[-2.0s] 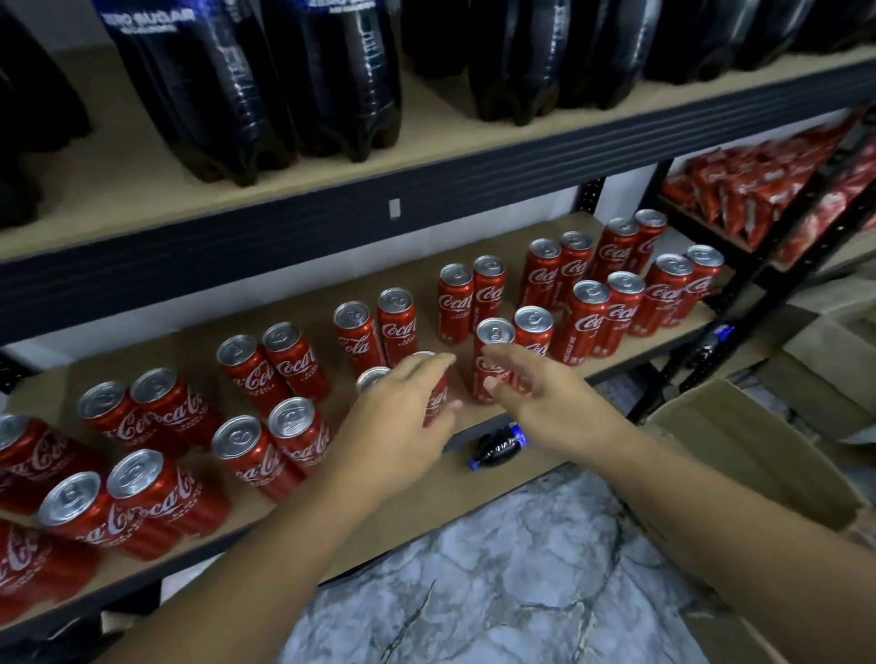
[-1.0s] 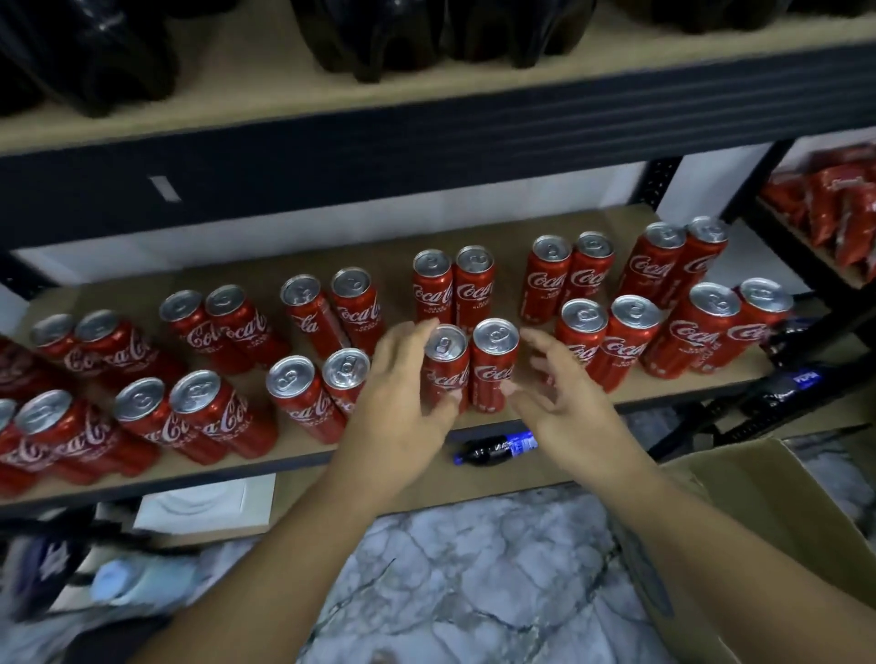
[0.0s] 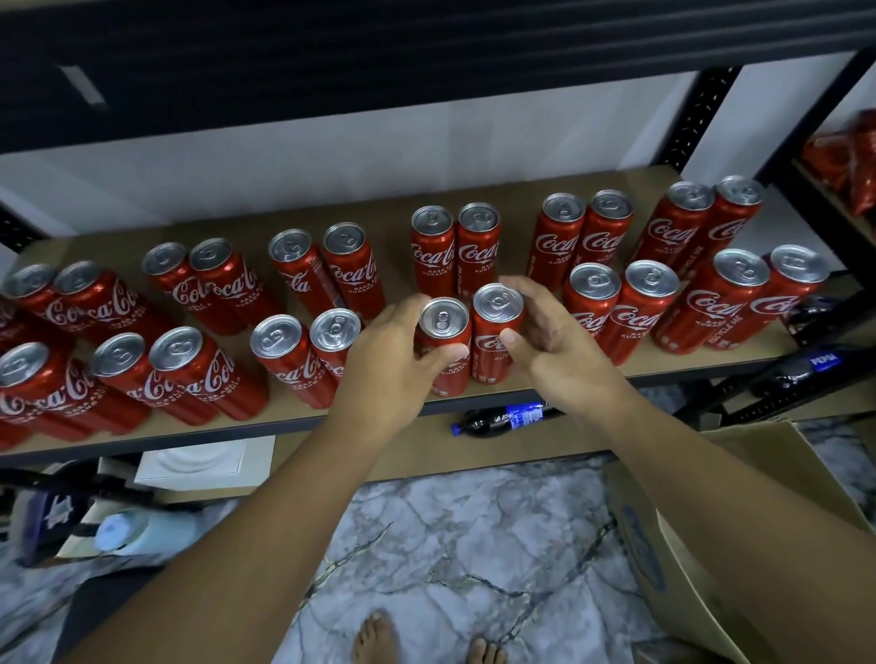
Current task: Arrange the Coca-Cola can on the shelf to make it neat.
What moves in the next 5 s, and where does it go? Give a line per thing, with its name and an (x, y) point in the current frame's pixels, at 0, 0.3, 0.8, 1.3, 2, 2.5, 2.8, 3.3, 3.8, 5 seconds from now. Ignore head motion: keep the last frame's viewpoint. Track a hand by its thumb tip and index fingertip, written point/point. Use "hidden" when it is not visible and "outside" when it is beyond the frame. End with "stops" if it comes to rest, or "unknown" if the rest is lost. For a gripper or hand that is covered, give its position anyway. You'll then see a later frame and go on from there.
red Coca-Cola can: (446, 346) (446, 347) (445, 342) (444, 343) (444, 343) (444, 343) (444, 343) (442, 343) (445, 328) (445, 328)
red Coca-Cola can: (494, 333) (493, 332) (496, 335) (494, 334) (494, 334) (494, 334) (494, 334) (491, 336) (514, 332) (514, 332)
left hand: (465, 345)/(443, 304) (428, 343)/(419, 287) (441, 344)/(444, 285) (445, 249)/(435, 200) (444, 249)/(430, 215) (450, 256)/(435, 215) (430, 269)/(435, 231) (453, 342)/(445, 288) (468, 329)/(471, 249) (625, 311)/(609, 228)
right hand: (503, 335)/(498, 281) (503, 336)/(505, 268) (490, 337)/(491, 282) (478, 229)/(490, 204) (467, 246)/(476, 215) (462, 248)/(479, 223) (480, 248)/(487, 215) (487, 310)/(483, 278) (501, 324)/(505, 270) (646, 306)/(670, 241)

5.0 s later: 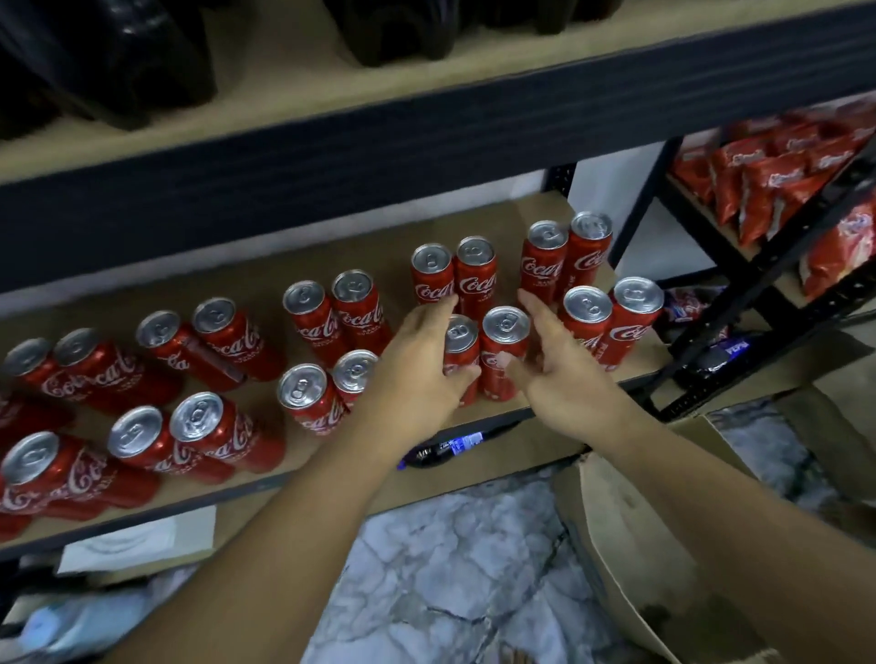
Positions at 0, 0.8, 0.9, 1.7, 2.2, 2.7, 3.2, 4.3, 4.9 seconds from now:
red Coca-Cola can: (461, 357) (459, 374) (457, 373) (450, 372) (450, 372) (450, 372) (452, 372) (459, 363) (459, 363)
red Coca-Cola can: (502, 352) (499, 361) (499, 360) (498, 361) (498, 361) (498, 361) (499, 360) (522, 342) (522, 342)
left hand: (477, 363)/(455, 284) (466, 363)/(451, 316) (470, 363)/(451, 314) (445, 280)/(433, 248) (446, 286)/(431, 263) (435, 294)/(430, 266) (456, 343)/(448, 292) (557, 392)/(546, 313) (616, 330)/(600, 259)
right hand: (499, 354)/(517, 288) (506, 354)/(496, 307) (504, 351)/(501, 299) (475, 263)/(468, 232) (474, 266)/(468, 229) (472, 275)/(465, 247) (493, 318)/(488, 274) (585, 370)/(581, 318) (659, 328)/(693, 275)

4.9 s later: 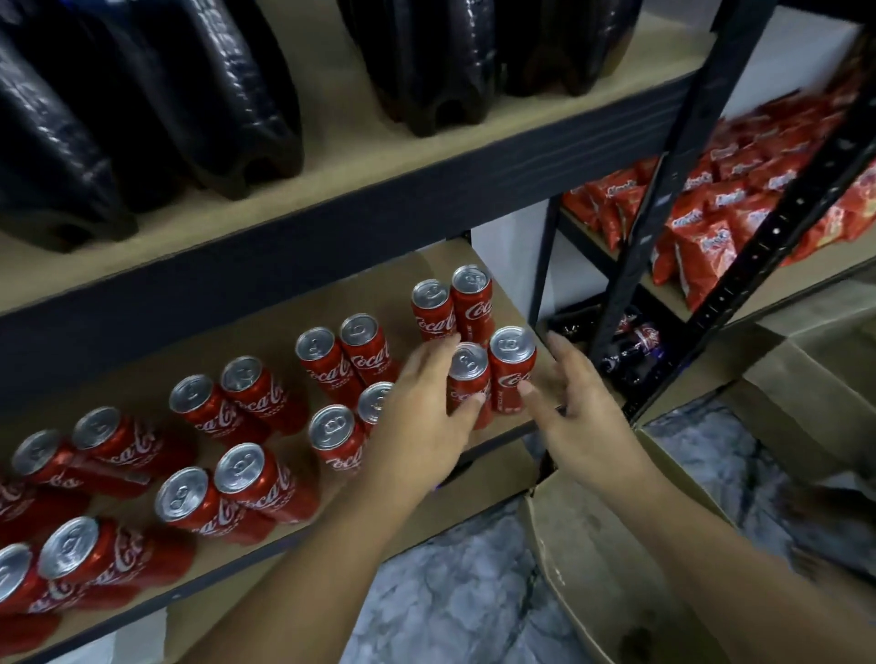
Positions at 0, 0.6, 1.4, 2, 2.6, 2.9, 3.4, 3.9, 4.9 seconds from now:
red Coca-Cola can: (378, 408) (378, 408) (378, 408) (378, 408) (378, 408) (378, 408) (378, 408) (380, 418) (385, 437)
left hand: (482, 390)/(458, 324) (490, 388)/(472, 352) (483, 393)/(474, 346) (455, 318)/(435, 289) (452, 321)/(435, 293) (455, 314)/(430, 273) (495, 393)/(476, 371) (459, 395)/(433, 336) (358, 451)/(326, 393)
right hand: (521, 382)/(534, 332) (530, 368)/(511, 327) (527, 370)/(511, 325) (497, 289)/(508, 261) (470, 292)/(465, 277) (477, 292)/(476, 260) (506, 346)/(499, 333) (508, 373)/(505, 323) (377, 438)/(383, 387)

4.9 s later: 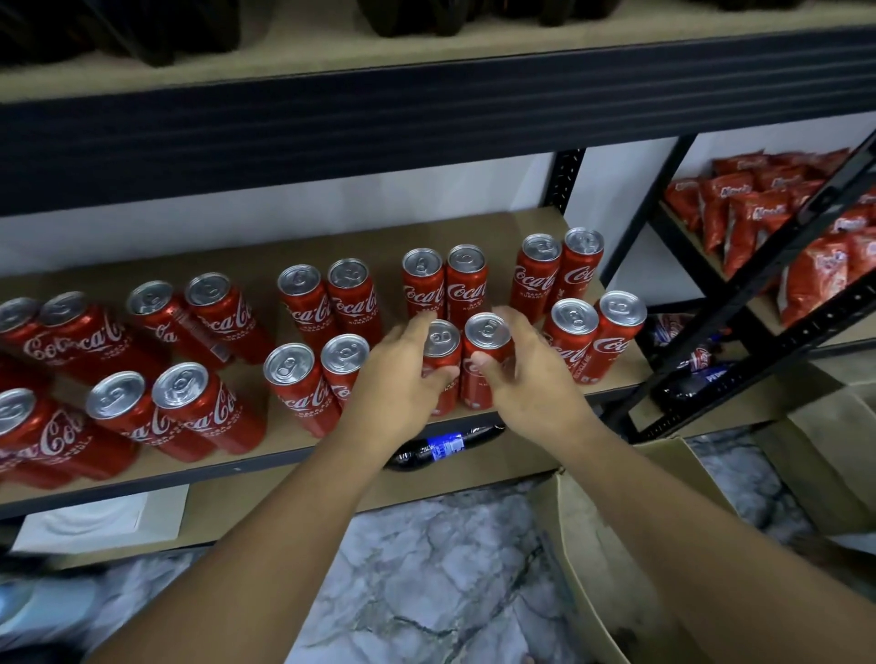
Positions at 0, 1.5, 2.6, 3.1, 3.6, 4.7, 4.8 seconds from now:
red Coca-Cola can: (145, 416) (145, 416) (136, 419) (130, 421) (119, 414) stops
red Coca-Cola can: (208, 408) (208, 408) (195, 409) (183, 411) (161, 409) stops
left hand: (457, 365)/(436, 304) (291, 389)/(278, 360) (134, 422)/(73, 367) (128, 403)/(87, 364) (144, 328)/(113, 249) outside outside
right hand: (477, 358)/(491, 312) (327, 387)/(347, 325) (149, 415)/(167, 336) (139, 381)/(160, 319) (176, 310)/(203, 276) outside outside

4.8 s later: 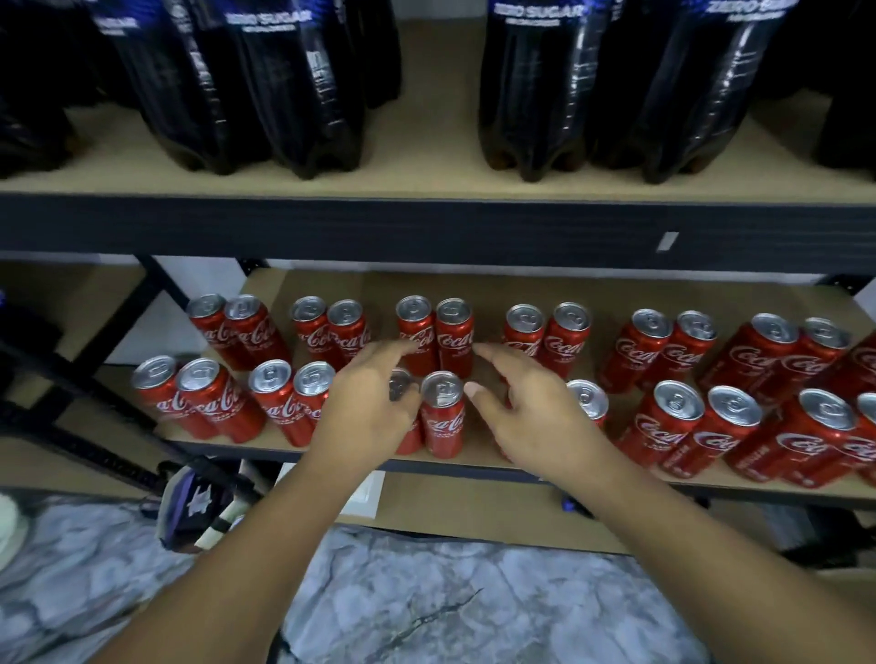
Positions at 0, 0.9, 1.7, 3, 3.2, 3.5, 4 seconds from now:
left hand: (410, 385)/(416, 340) (410, 419)/(397, 362) (272, 408)/(258, 351) (412, 389)/(411, 356) (417, 401)/(414, 369) (470, 421)/(465, 375) (544, 416)/(539, 362)
right hand: (469, 381)/(474, 336) (425, 409)/(432, 363) (292, 402)/(302, 353) (449, 394)/(454, 358) (470, 412)/(472, 372) (516, 423)/(524, 370) (582, 428)/(574, 373)

